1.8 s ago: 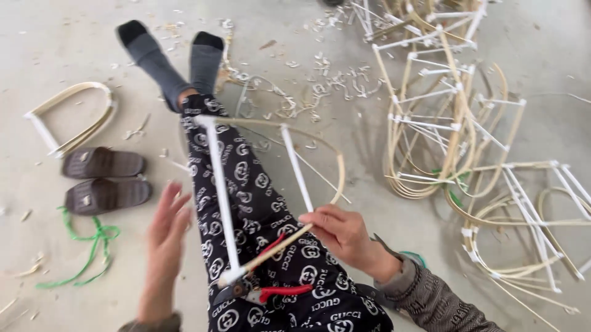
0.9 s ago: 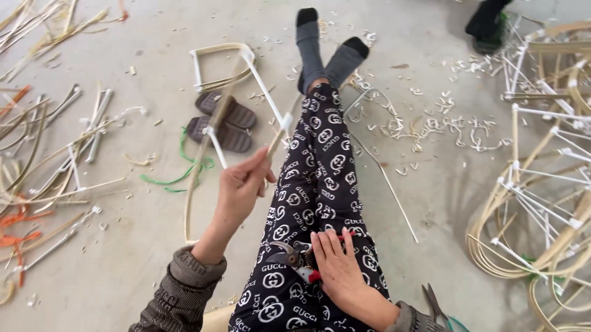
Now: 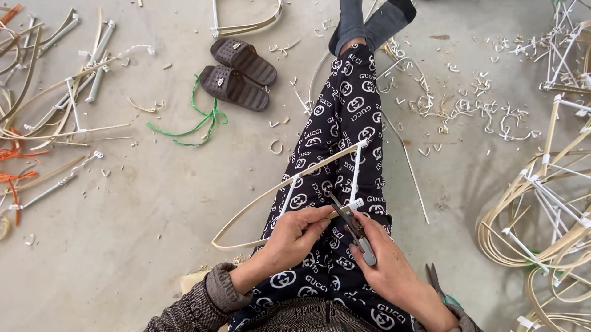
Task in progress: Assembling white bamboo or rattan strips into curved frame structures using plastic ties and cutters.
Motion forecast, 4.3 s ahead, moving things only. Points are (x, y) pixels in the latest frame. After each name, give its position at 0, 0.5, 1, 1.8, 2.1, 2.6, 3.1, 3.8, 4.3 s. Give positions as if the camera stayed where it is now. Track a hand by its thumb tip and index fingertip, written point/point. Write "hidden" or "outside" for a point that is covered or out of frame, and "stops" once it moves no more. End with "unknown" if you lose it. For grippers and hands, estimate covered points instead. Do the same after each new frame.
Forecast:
curved bamboo frame with white crossbars: (294, 192) (306, 189) (306, 193) (301, 199) (293, 204) (270, 224) (272, 267) (273, 283) (256, 296)
red-handled pruning shears: (354, 229) (352, 232) (351, 242) (353, 238) (375, 222) (385, 255) (364, 222) (355, 231) (343, 223)
left hand: (325, 220)/(334, 206) (324, 221)/(334, 217) (326, 231)/(337, 229) (330, 233)/(341, 230) (315, 225)/(328, 222) (287, 168)/(292, 165) (316, 208)/(330, 207) (324, 223)/(339, 218) (322, 223)/(337, 224)
right hand: (352, 249)/(358, 210) (350, 252)/(355, 214) (347, 264)/(353, 223) (347, 242)/(350, 226) (366, 233)/(372, 223) (386, 269)/(389, 238) (362, 242)/(369, 208) (353, 250)/(359, 209) (349, 238)/(349, 220)

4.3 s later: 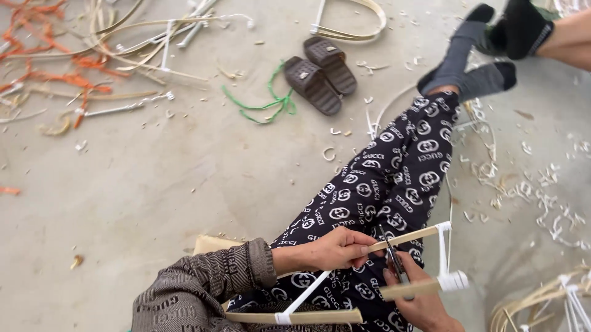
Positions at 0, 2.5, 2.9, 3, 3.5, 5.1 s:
curved bamboo frame with white crossbars: (305, 293) (176, 98) stops
red-handled pruning shears: (393, 258) (384, 293) stops
white crossbar piece with short bamboo ends: hidden hidden (445, 323) (451, 307) (432, 305) hidden

